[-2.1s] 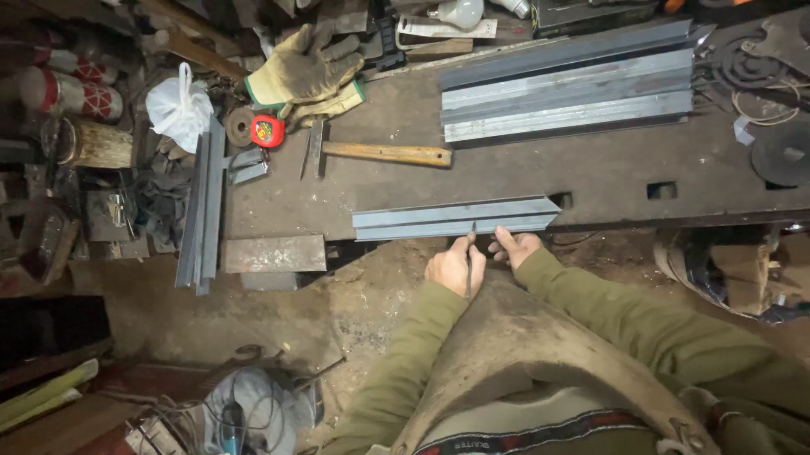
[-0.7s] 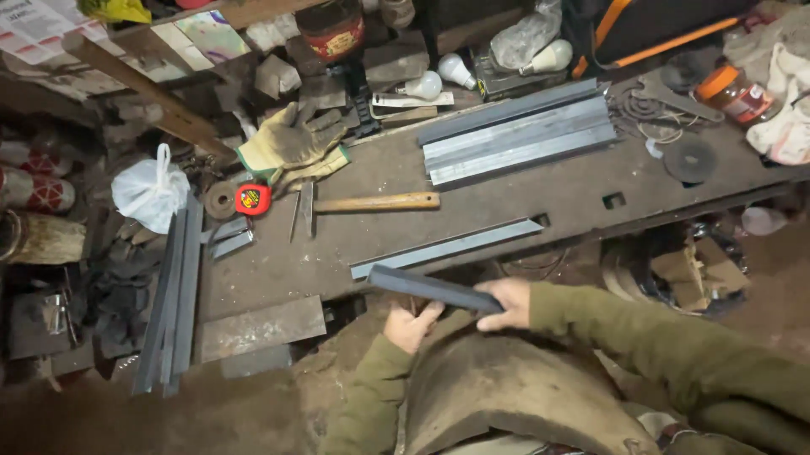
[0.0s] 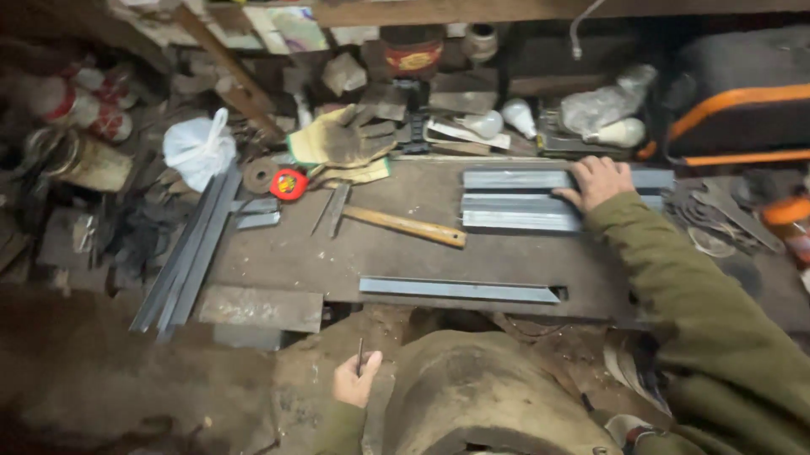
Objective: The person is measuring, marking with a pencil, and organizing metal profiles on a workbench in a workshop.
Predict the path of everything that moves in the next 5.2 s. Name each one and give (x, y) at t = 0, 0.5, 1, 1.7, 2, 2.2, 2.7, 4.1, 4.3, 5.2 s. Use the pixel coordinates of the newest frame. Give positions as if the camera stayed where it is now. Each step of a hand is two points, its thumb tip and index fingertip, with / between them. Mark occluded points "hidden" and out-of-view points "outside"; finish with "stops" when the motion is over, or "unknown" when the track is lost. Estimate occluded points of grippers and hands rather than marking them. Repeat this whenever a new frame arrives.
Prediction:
thin metal scriber: (361, 356) (278, 317) (241, 298) (177, 266) (301, 324) (375, 367) (379, 372) (374, 322) stops
mitered steel angle profile: (566, 181) (557, 191) (550, 200) stops
mitered steel angle profile: hidden hidden (212, 242) (146, 217) (287, 274) (361, 314) (463, 334) (478, 317) stops
left hand: (377, 358)/(376, 356) (290, 304)/(283, 312) (217, 266)/(196, 262) (186, 237)/(187, 237) (293, 281)/(296, 277) (376, 322)/(376, 319) (379, 328)/(385, 336) (395, 317)/(398, 318) stops

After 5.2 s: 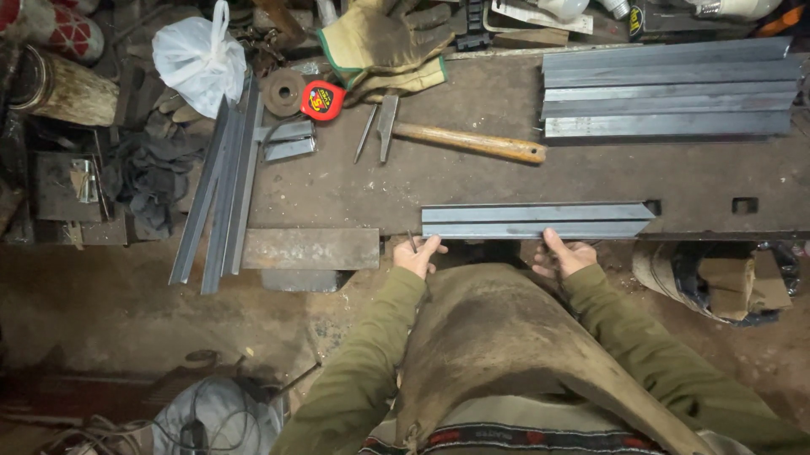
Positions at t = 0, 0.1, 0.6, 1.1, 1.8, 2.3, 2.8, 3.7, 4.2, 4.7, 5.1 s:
thin metal scriber: (413, 244) (411, 243) (415, 243) (413, 243) (407, 268) (425, 278) (445, 275) (448, 276) (452, 271) (451, 267) (446, 273)
left hand: (435, 237)/(436, 242) (434, 236)/(435, 241) (434, 237)/(435, 239) (437, 237)/(438, 241) (409, 257)/(421, 268) (415, 273)/(428, 268) (450, 268)/(445, 245) (452, 267)/(449, 244) (455, 262)/(452, 242) (455, 255)/(453, 243) (451, 257)/(451, 249)
right hand: (549, 232)/(544, 244) (545, 233)/(540, 244) (534, 236)/(528, 241) (536, 236)/(528, 246) (531, 233)/(527, 239) (528, 236)/(526, 243) (527, 238)/(527, 244) (522, 235)/(506, 248) (515, 237)/(508, 247) (513, 239)/(505, 249) (510, 240)/(503, 254)

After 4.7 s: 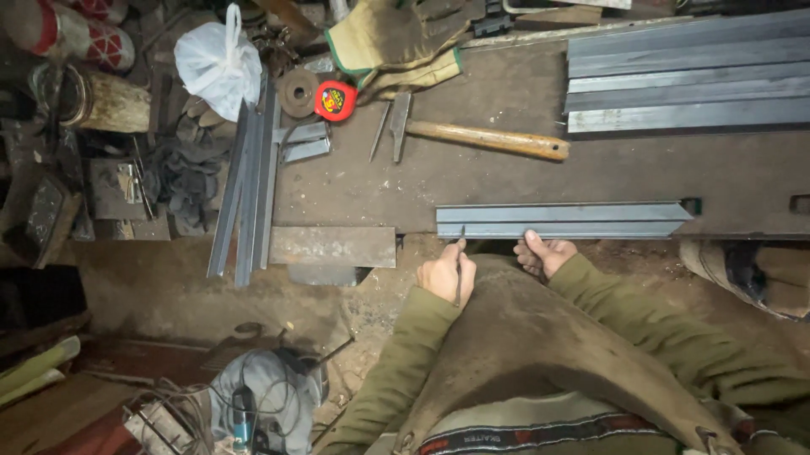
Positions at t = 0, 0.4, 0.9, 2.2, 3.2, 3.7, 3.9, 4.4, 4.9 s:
thin metal scriber: (459, 267) (456, 272) (472, 285) (503, 272) (511, 268) (483, 266) (469, 259) (519, 255) (585, 285)
mitered steel angle profile: (557, 230) (555, 232) (545, 230) (538, 224) (538, 224) (535, 225) (534, 230) (531, 225) (541, 233)
left hand: (463, 255)/(462, 241) (460, 256)/(460, 248) (479, 272)/(487, 253) (510, 266)/(507, 239) (518, 257)/(513, 241) (477, 264)/(497, 254) (469, 253)/(491, 247) (514, 265)/(525, 246) (590, 280)/(588, 253)
right hand: (530, 232)/(523, 243) (527, 234)/(520, 248) (532, 234)/(520, 248) (527, 231)/(523, 238) (524, 231)/(519, 236) (524, 232)/(519, 237) (533, 235)/(526, 239) (580, 233)/(568, 241) (587, 240)/(580, 244)

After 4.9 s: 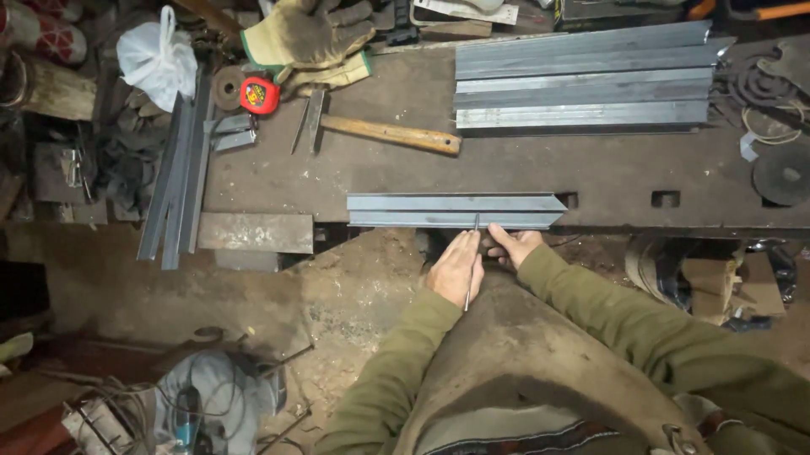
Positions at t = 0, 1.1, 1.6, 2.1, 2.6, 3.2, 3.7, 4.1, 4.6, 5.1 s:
thin metal scriber: (472, 263) (478, 254) (461, 257) (377, 238) (390, 226) (317, 229) (268, 231) (229, 219) (173, 202) (258, 222)
mitered steel angle profile: (453, 220) (457, 216) (452, 216) (442, 229) (449, 243) (579, 59) (596, 58) (607, 57) stops
mitered steel angle profile: hidden hidden hidden (169, 172) (169, 172) (169, 172) (169, 172) (175, 138) (112, 138) (303, 202)
left hand: (477, 258)/(475, 233) (485, 243)/(479, 230) (468, 242)/(471, 232) (394, 224)/(382, 250) (414, 223)/(402, 243) (393, 227)/(400, 223) (283, 220)/(278, 223) (221, 187)/(210, 185) (176, 200)/(172, 196) (302, 237)/(309, 231)
right hand: (492, 226)/(489, 231) (494, 224)/(485, 228) (489, 224)/(483, 230) (484, 238)/(484, 236) (500, 266)/(526, 209) (580, 77)/(576, 43) unknown

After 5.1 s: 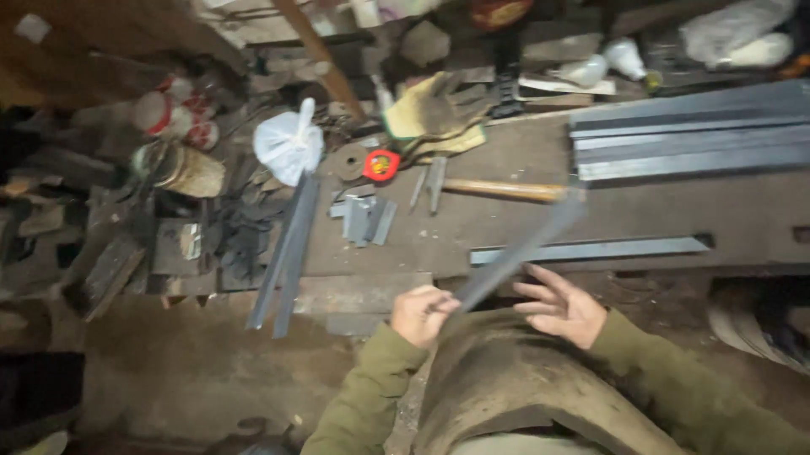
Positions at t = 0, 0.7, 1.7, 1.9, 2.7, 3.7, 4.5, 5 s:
thin metal scriber: (370, 288) (467, 314) (460, 294) (462, 296) hidden (466, 305) (465, 298) (481, 312)
mitered steel angle profile: (519, 253) (646, 305) (598, 278) (595, 279) (597, 275) (588, 283) (592, 280) (594, 278)
left hand: (438, 299)/(444, 294) (491, 331)/(476, 311) (486, 290)/(490, 296) (486, 291)/(488, 297) (480, 291)/(484, 296) (491, 299)/(493, 302) (490, 295)/(490, 297) (446, 325)/(457, 343)
right hand: (536, 316)/(525, 269) (622, 306)/(602, 309) (604, 281)/(590, 293) (607, 281)/(594, 291) (600, 281)/(587, 290) (590, 293)/(580, 300) (577, 291)/(566, 301) (561, 291)/(558, 295)

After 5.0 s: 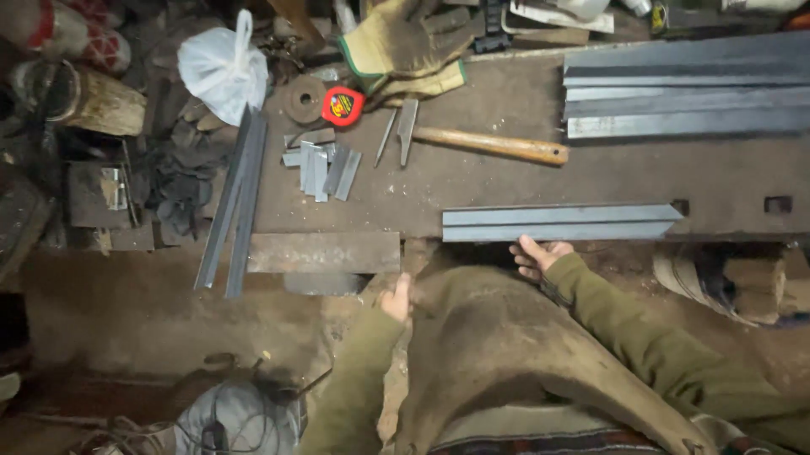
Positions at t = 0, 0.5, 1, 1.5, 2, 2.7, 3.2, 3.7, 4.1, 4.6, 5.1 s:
thin metal scriber: (439, 265) (458, 284) (462, 279) (464, 279) (465, 276) (466, 274) (475, 284) (507, 283) (513, 283) (515, 283) (520, 275)
mitered steel angle profile: (557, 231) (553, 234) (554, 236) (554, 237) (553, 235) (555, 238) (553, 240) (537, 239) stops
left hand: (405, 276)/(417, 293) (463, 271)/(461, 250) (467, 268)/(463, 245) (470, 269)/(464, 246) (469, 261)/(466, 245) (472, 258)/(470, 252) (482, 268)/(487, 252) (513, 274)/(512, 252) (518, 275)/(516, 252) (519, 273)/(517, 252) (528, 264)/(521, 250)

